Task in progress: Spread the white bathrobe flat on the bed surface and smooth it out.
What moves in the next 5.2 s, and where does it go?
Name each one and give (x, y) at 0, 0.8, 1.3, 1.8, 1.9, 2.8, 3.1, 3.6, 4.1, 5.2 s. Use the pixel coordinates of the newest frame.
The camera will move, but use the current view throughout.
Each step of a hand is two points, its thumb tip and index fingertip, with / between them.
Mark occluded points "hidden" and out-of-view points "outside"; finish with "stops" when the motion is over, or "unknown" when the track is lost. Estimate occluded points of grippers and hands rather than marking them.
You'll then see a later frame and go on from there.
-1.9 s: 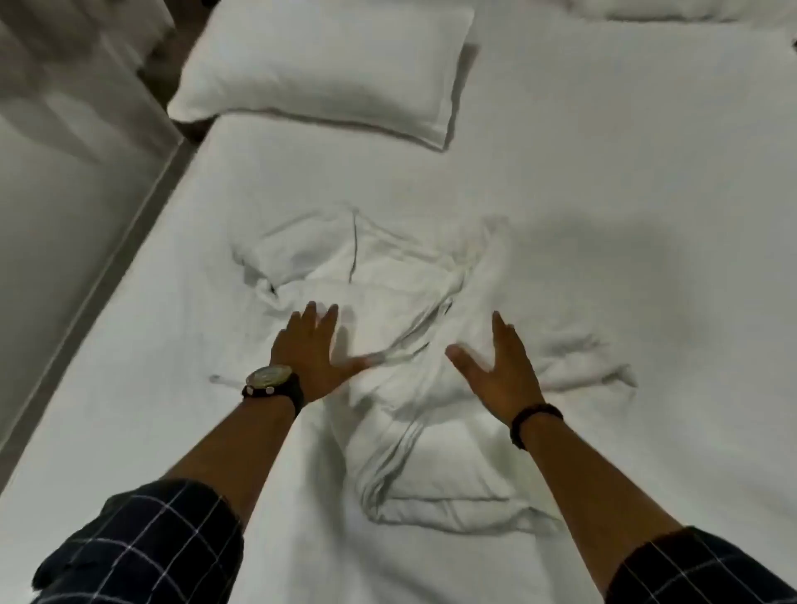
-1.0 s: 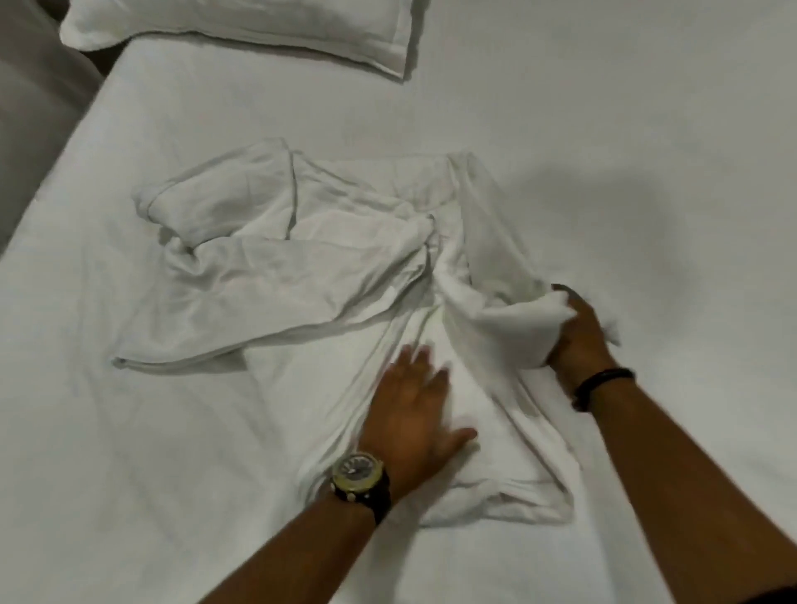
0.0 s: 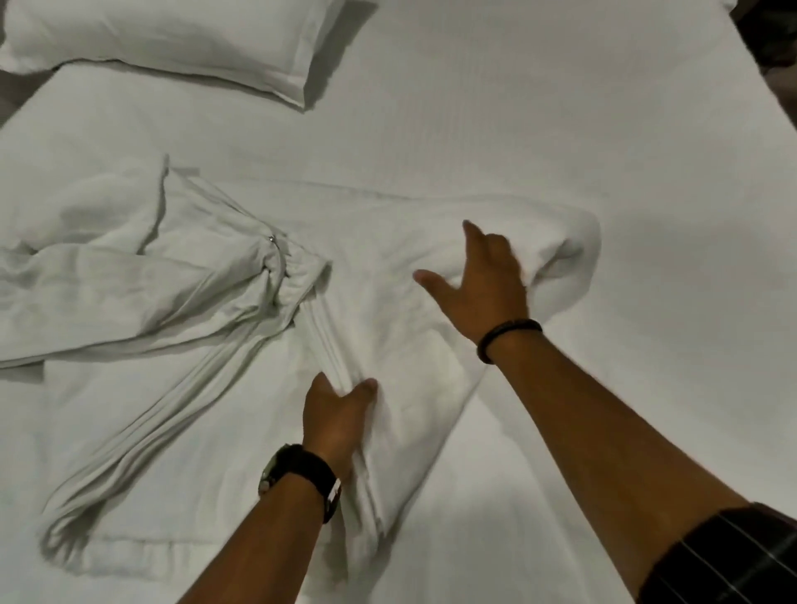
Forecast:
white bathrobe: (299, 349) (285, 364) (287, 365) (378, 377) (377, 380) (431, 388) (439, 383) (491, 385) (417, 367) (204, 341)
left hand: (374, 378)/(357, 371) (440, 437)/(450, 423) (484, 496)/(495, 438) (585, 581)/(549, 513) (646, 596)/(573, 495) outside/(690, 566) outside/(681, 597) outside (458, 501)/(443, 469) (82, 298)/(58, 226)
right hand: (416, 270)/(472, 222) (345, 265)/(426, 234) (579, 270)/(584, 265) (659, 312)/(712, 301) (636, 313)/(668, 306) (659, 219)/(675, 224) (682, 270)/(698, 265) (730, 302)/(737, 328) (617, 310)/(637, 335) (215, 302)/(248, 292)

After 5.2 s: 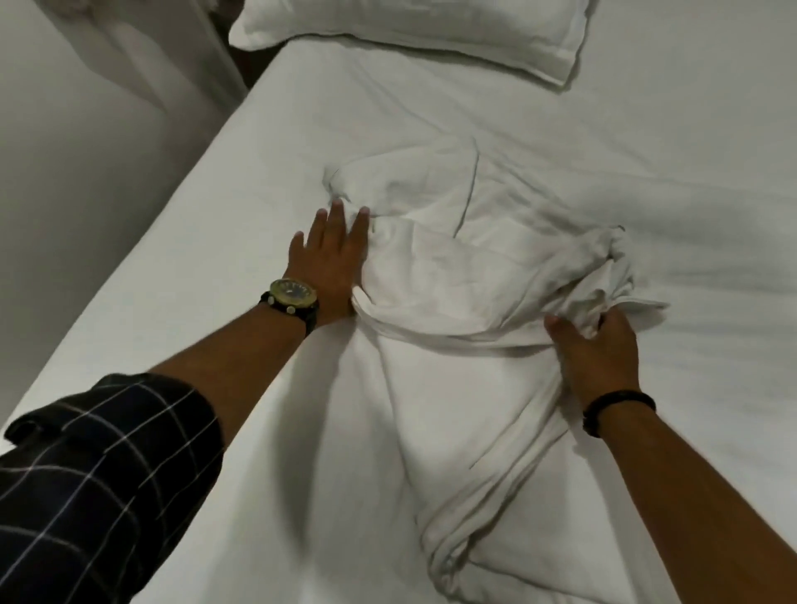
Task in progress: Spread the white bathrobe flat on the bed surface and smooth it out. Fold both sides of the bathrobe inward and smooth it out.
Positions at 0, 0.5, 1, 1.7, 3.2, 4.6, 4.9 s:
white bathrobe: (560, 361) (454, 293) (347, 343) (298, 339) (243, 321) (498, 374) (498, 374)
left hand: (365, 289)/(357, 212) (248, 131)/(263, 87) (197, 311)/(201, 351) (149, 354)/(127, 355) (120, 343)/(106, 394) (239, 345)/(201, 303) (322, 338)/(283, 306)
right hand: (546, 312)/(571, 303) (282, 348)/(265, 314) (246, 394)/(255, 383) (227, 176)/(238, 102) (221, 194)/(251, 157) (377, 263)/(405, 221) (513, 317)/(531, 267)

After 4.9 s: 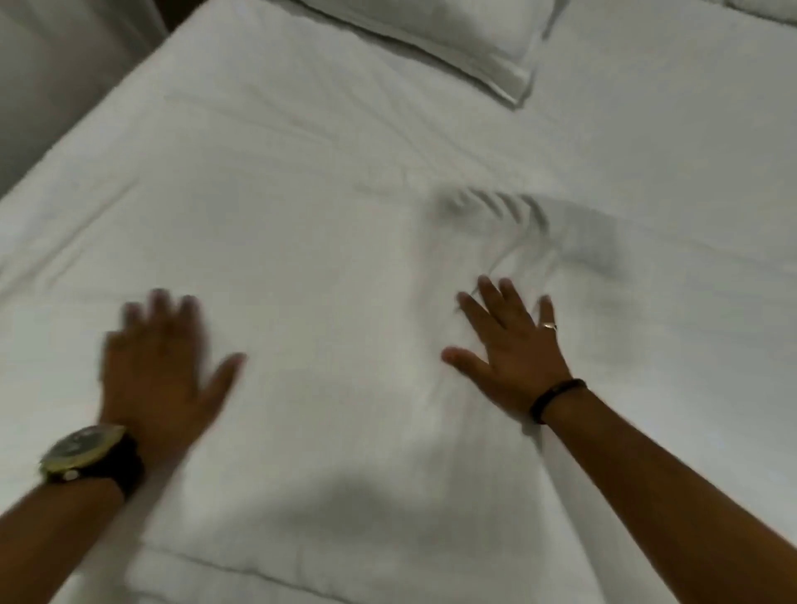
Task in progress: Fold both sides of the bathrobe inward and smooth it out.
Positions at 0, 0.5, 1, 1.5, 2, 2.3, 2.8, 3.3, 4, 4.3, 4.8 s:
left hand: (240, 358)/(192, 314) (524, 386)/(501, 308) (566, 279)/(530, 222) (709, 380)/(684, 313) (779, 559)/(722, 467) outside/(675, 573) (441, 600)/(401, 500) (42, 578)/(49, 482) (45, 467)/(60, 423) (73, 401)/(157, 333) (136, 330)/(239, 311)
right hand: (456, 343)/(475, 288) (656, 325)/(684, 288) (722, 307)/(745, 277) (774, 372)/outside outside outside outside (175, 512)/(242, 443) (185, 449)/(282, 442) (173, 469)/(270, 458) (202, 399)/(258, 457)

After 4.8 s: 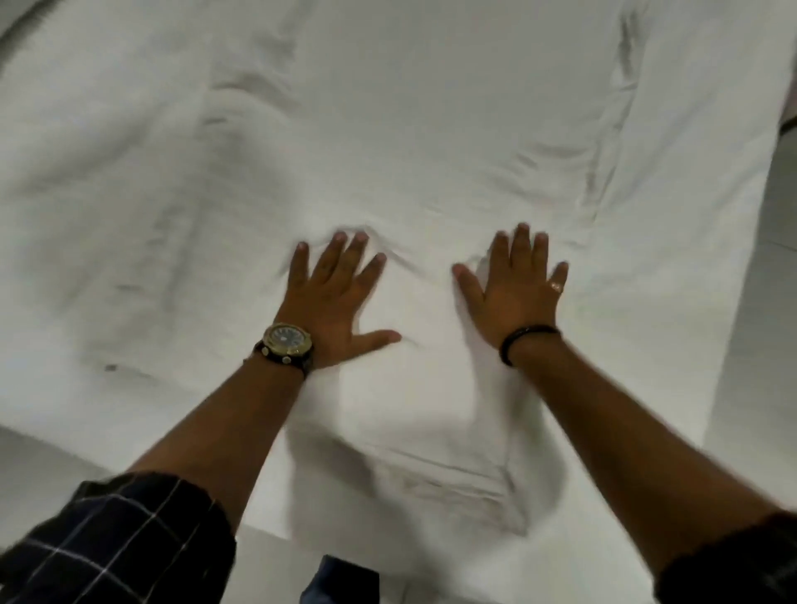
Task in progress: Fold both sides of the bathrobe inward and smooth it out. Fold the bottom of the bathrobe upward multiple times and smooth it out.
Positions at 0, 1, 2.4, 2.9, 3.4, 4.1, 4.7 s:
white bathrobe: (430, 174) (430, 174) (343, 301) (340, 188) (412, 123) (404, 170) (425, 139)
left hand: (395, 333)/(377, 256) (246, 348)/(222, 265) (93, 493)/(108, 472) (54, 381)/(45, 387) (194, 33)/(183, 18) (320, 100)/(307, 79) (335, 125)/(326, 70)
right hand: (459, 268)/(499, 233) (418, 388)/(497, 381) outside/(421, 589) (468, 505)/(462, 516) (606, 123)/(571, 152) (454, 151)/(509, 166) (474, 158)/(537, 143)

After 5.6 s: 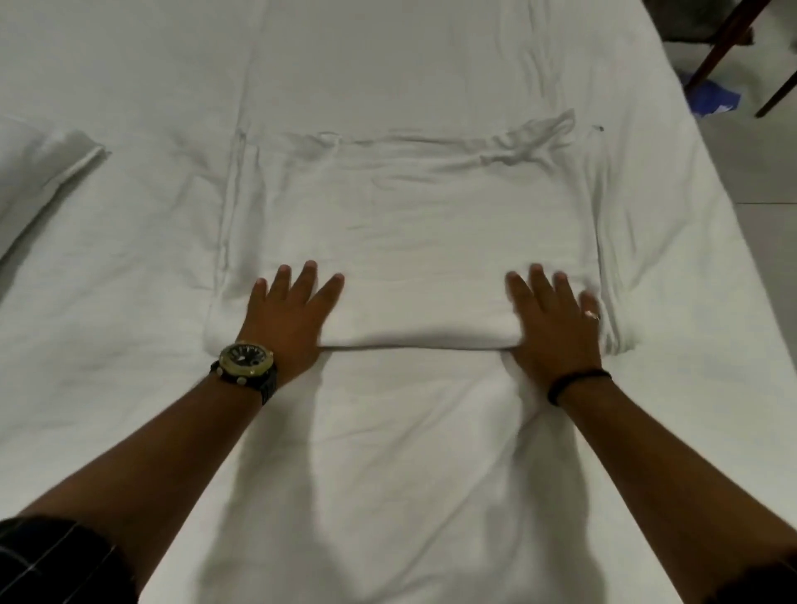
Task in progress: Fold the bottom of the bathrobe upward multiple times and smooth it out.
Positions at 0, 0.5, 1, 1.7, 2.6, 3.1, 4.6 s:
white bathrobe: (417, 205) (421, 306) (422, 526) (435, 333) (416, 278) (416, 278) (484, 283)
left hand: (316, 335)/(334, 271) (274, 458)/(319, 396) outside (234, 280)/(243, 253) (357, 326)/(333, 268) (360, 305)/(329, 242) (317, 211)/(341, 180)
right hand: (513, 330)/(517, 283) (557, 477)/(529, 417) outside (625, 279)/(633, 266) (422, 316)/(457, 265) (516, 283)/(570, 252) (614, 246)/(604, 248)

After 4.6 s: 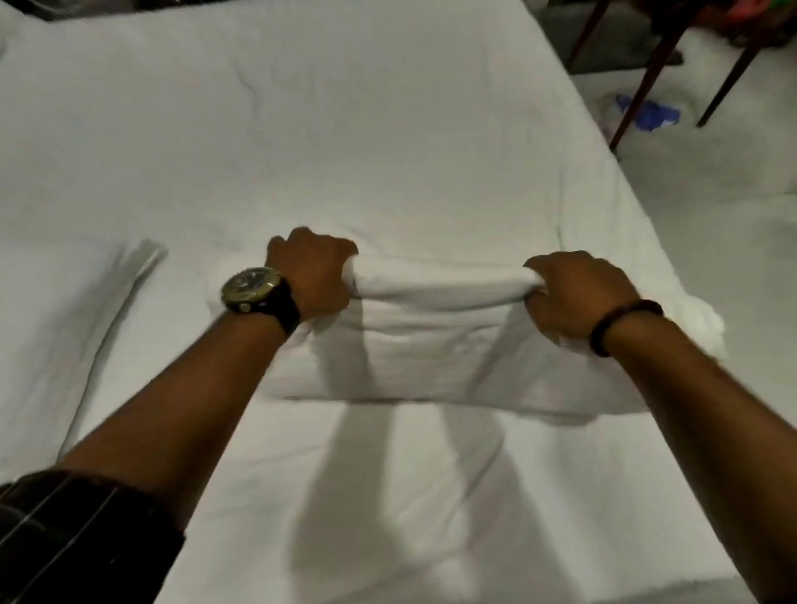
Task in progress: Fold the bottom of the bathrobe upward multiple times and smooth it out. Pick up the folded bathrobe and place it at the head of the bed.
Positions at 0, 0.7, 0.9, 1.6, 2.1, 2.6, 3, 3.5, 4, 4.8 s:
white bathrobe: (455, 324) (436, 293) (436, 293) (436, 293) (431, 298) (415, 362) (414, 367) (95, 455) outside outside
left hand: (339, 292)/(351, 267) (407, 315)/(395, 272) (385, 273)/(356, 229) (360, 265)/(328, 239) (394, 306)/(360, 315) (359, 327)/(354, 353) (367, 342)/(355, 340) outside outside outside
right hand: (531, 292)/(527, 292) (455, 287)/(469, 258) (507, 257)/(534, 232) (451, 233)/(476, 221) (426, 230)/(458, 237) (468, 349)/(479, 362) (442, 310)/(451, 308) (121, 387)/(169, 362) outside outside

